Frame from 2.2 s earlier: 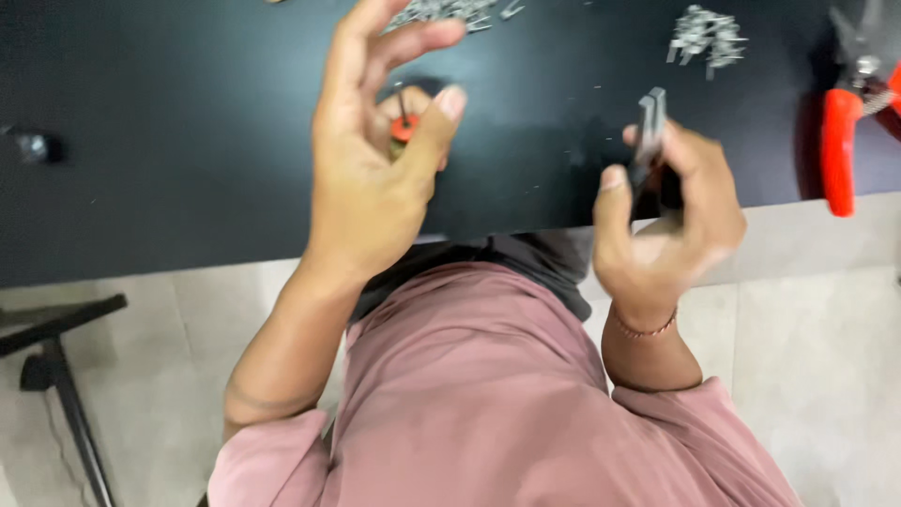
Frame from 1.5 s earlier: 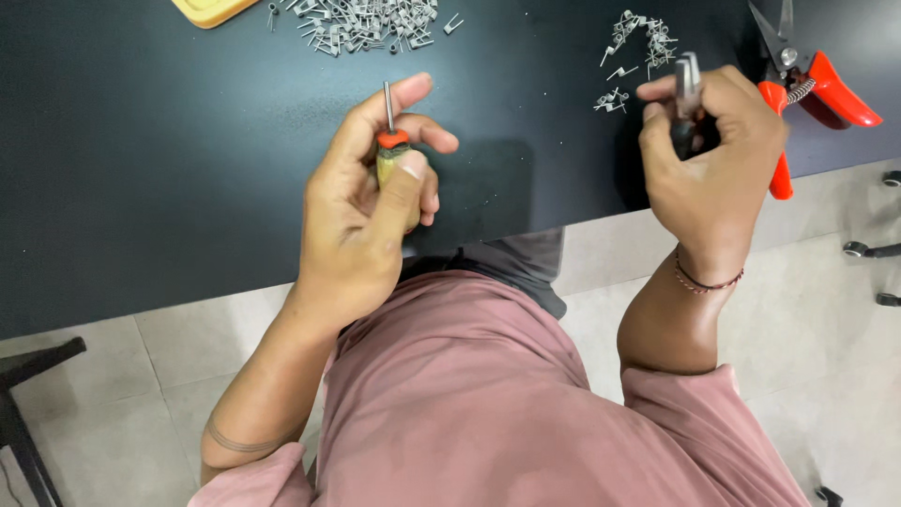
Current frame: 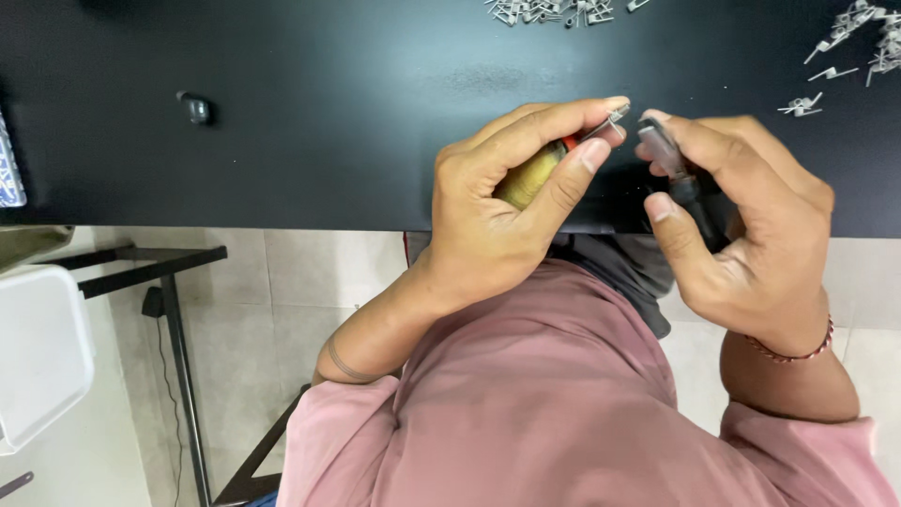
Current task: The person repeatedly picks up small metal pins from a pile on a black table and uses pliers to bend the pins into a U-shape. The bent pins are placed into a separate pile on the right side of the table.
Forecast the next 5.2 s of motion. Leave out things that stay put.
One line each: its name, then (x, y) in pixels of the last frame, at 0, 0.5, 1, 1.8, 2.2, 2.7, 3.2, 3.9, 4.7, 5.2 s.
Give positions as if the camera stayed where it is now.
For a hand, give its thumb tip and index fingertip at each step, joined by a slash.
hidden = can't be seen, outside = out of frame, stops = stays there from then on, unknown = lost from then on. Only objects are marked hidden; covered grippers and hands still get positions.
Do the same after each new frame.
black-handled pliers: (679, 177) (670, 179) (665, 170) (674, 171) (674, 182) (675, 180) (672, 180) (665, 194) (688, 214) (680, 203)
yellow-handled rod tool with red collar: (542, 166) (541, 169) (543, 160) (545, 148) (550, 188) (534, 173) (533, 184) hidden hidden (543, 214)
small coiled metal pin: (615, 118) (616, 118) (609, 108) (611, 111) (614, 132) (619, 132) (617, 139) (607, 146) (625, 184) (610, 185)
left hand: (598, 145)/(614, 110) (603, 147)/(611, 106) (589, 112)/(596, 96) (593, 142)/(586, 89) (577, 152)/(613, 127) (588, 154)/(612, 124) (590, 148)/(635, 129) (583, 139)/(598, 129) (607, 190)/(606, 175) (596, 197)/(593, 189)
right hand: (655, 185)/(664, 127) (633, 180)/(654, 126) (640, 175)/(648, 132) (645, 173)/(650, 134) (642, 184)/(652, 149) (645, 180)/(654, 148) (645, 182)/(654, 148) (638, 204)/(646, 156) (659, 201)/(689, 168) (646, 205)/(665, 162)

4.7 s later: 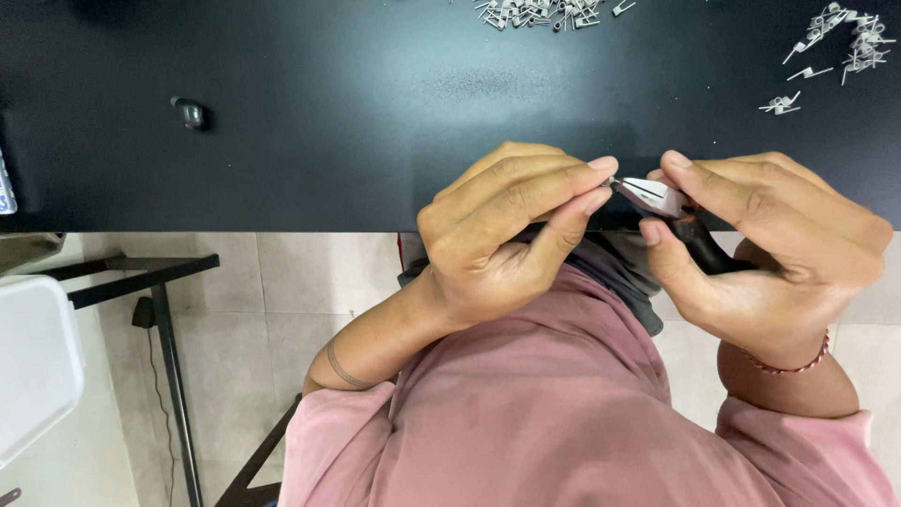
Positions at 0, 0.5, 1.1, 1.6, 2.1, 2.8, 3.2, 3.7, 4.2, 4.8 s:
black-handled pliers: (676, 210) (667, 200) (665, 193) (653, 194) (670, 137) (656, 212) (633, 217) (629, 222) (639, 229) (653, 209)
yellow-handled rod tool with red collar: hidden (535, 211) (511, 193) (518, 193) (522, 187) (493, 189) (492, 187) (494, 179) (497, 174) (495, 142)
small coiled metal pin: (614, 182) (600, 182) (589, 166) (598, 168) (611, 157) (594, 180) (592, 176) (594, 165) (601, 161) (597, 106)
left hand: (597, 187)/(596, 172) (587, 194)/(583, 186) (574, 170)/(579, 159) (587, 168)/(595, 158) (595, 159)/(608, 157) (574, 174)/(587, 163) (580, 169)/(587, 162) (579, 159)/(585, 148) (583, 155)/(596, 145) (578, 108)/(582, 79)
right hand: (647, 198)/(675, 165) (635, 202)/(652, 161) (635, 195)/(649, 155) (622, 198)/(629, 156) (622, 173)/(637, 136) (632, 226)/(641, 176) (624, 196)/(644, 182) (613, 209)/(638, 184) (620, 218)/(656, 193) (633, 203)/(674, 165)

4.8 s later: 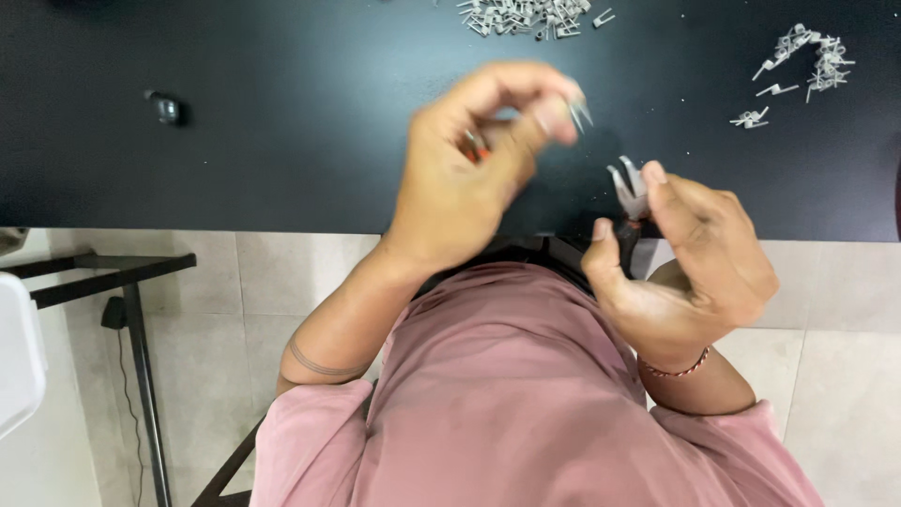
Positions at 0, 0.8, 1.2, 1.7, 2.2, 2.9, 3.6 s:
black-handled pliers: (632, 217) (826, 140) (813, 159) (744, 204) (706, 217) (641, 183) (640, 177)
yellow-handled rod tool with red collar: (479, 146) (491, 127) hidden hidden hidden (518, 171) (549, 137)
small coiled metal pin: (749, 120) (749, 120) (736, 138) (678, 165) (664, 162) (586, 130) (585, 114)
left hand: (560, 116)/(564, 88) (526, 110)/(534, 59) (605, 169)/(644, 115) (634, 198)/(668, 159) (625, 190)/(658, 155) (568, 150)/(584, 118) (562, 119)/(574, 106)
right hand: (613, 211)/(652, 174) (786, 127)/(783, 126) (764, 137)/(760, 154) (677, 154)/(696, 168) (671, 159)/(685, 171) (613, 183)/(625, 136) (617, 181)/(623, 140)

